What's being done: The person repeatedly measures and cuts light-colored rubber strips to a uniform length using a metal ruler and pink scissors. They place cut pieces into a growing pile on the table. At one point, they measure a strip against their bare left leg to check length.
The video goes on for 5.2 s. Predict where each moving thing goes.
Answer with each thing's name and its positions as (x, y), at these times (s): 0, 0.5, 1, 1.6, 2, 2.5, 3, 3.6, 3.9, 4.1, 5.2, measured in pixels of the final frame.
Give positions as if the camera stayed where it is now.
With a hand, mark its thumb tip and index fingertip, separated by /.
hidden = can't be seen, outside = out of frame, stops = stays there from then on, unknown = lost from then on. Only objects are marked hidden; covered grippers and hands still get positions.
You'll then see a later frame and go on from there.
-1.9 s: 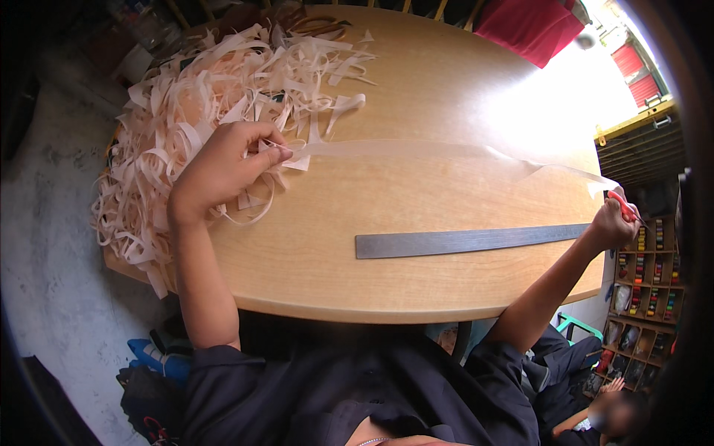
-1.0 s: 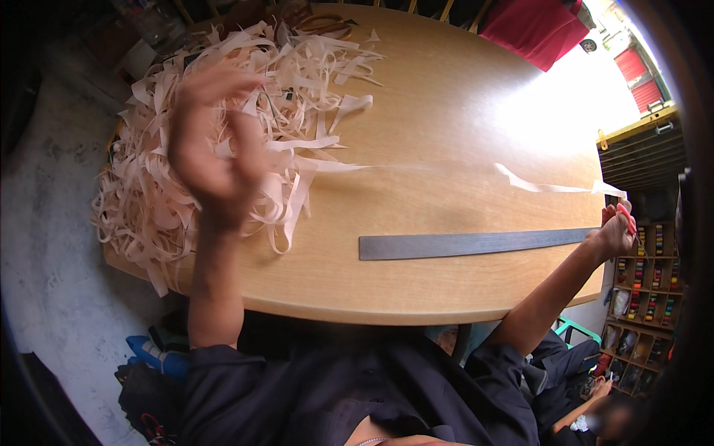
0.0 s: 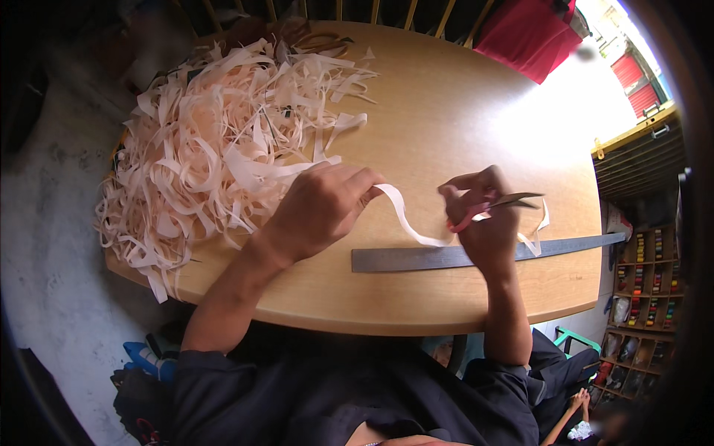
pink-handled scissors: (491, 205) (507, 187) (596, 193) (614, 218) (615, 219) (621, 231) (622, 237) (590, 186) (537, 176) (511, 188) (517, 195)
long pale rubber strip: (404, 221) (415, 173) (432, 144) (453, 156) (452, 153) (458, 164) (455, 170) (453, 130) (409, 180) (413, 199) (338, 176)
left hand: (374, 195)/(375, 183) (372, 182)/(362, 175) (309, 132)/(298, 138) (292, 122)/(287, 123) (285, 119)/(280, 125) (297, 127)/(280, 146) (297, 133)/(283, 143) (246, 103)/(238, 122) (171, 71)/(165, 63) (427, 204)/(426, 173) (143, 146)/(141, 160)
right hand: (442, 189)/(458, 191) (457, 178)/(484, 189) (574, 167)/(584, 180) (605, 197)/(607, 204) (606, 202)/(609, 210) (609, 214)/(612, 225) (612, 223)/(614, 235) (567, 169)/(574, 182) (494, 165)/(520, 179) (454, 186)/(488, 196) (474, 216)/(488, 210)

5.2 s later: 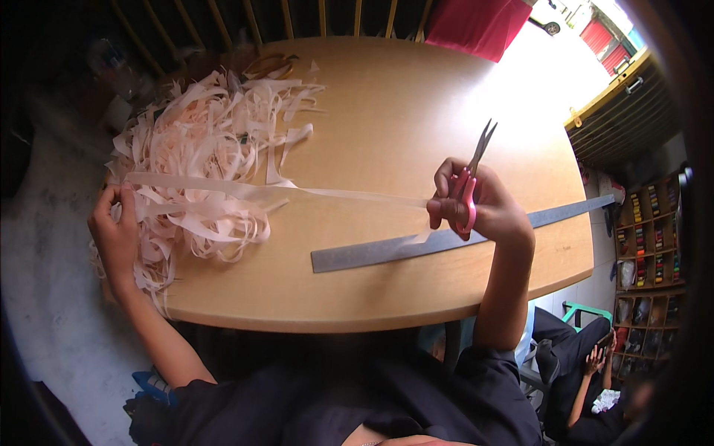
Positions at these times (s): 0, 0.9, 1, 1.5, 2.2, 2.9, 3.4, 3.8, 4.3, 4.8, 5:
pink-handled scissors: (470, 178) (443, 182) (443, 177) (458, 161) (467, 145) (469, 148) (453, 157) (453, 158) (452, 158) (438, 171) (416, 196)
long pale rubber strip: (296, 192) (301, 226) (301, 226) (298, 227) (282, 243) (316, 265) (324, 260) (315, 260) stops
left hand: (124, 187)/(123, 199) (88, 216)/(80, 208) (85, 223)/(74, 208) (338, 272)/(348, 240) (338, 267)/(352, 232) (366, 299)/(384, 259) (365, 296)/(390, 264) (365, 287)/(389, 254) (369, 285)/(388, 251) (368, 290)/(396, 260) (368, 291)/(395, 259)
right hand: (427, 208)/(443, 199) (412, 206)/(421, 192) (415, 201)/(427, 182) (450, 175)/(480, 142) (443, 162)/(478, 133) (430, 161)/(451, 160) (424, 175)/(444, 166) (423, 175)/(443, 166) (423, 176)/(443, 168) (416, 194)/(435, 183) (411, 224)/(428, 202)

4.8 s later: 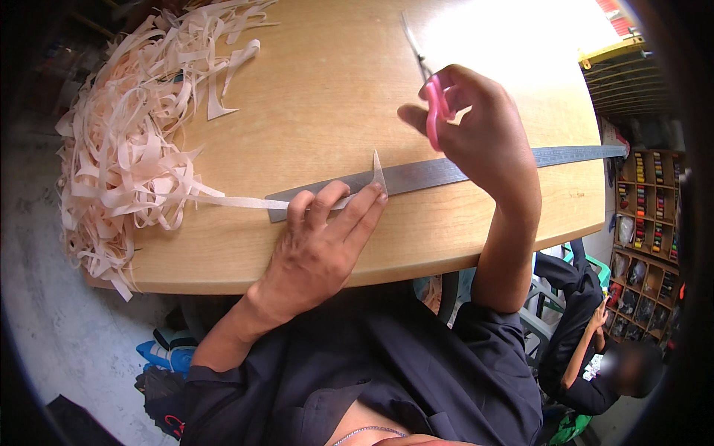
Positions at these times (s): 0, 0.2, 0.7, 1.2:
pink-handled scissors: (430, 84) (401, 115) (386, 145) (394, 147)
long pale rubber strip: (279, 204) (279, 204) (278, 205) (314, 211)
left hand: (345, 235)/(377, 197) (346, 236)/(376, 196) (350, 235)/(366, 200) (267, 236)/(265, 224)
right hand: (401, 112)/(426, 99) (395, 151)/(417, 123) (396, 171)/(408, 146) (398, 173)/(411, 146)

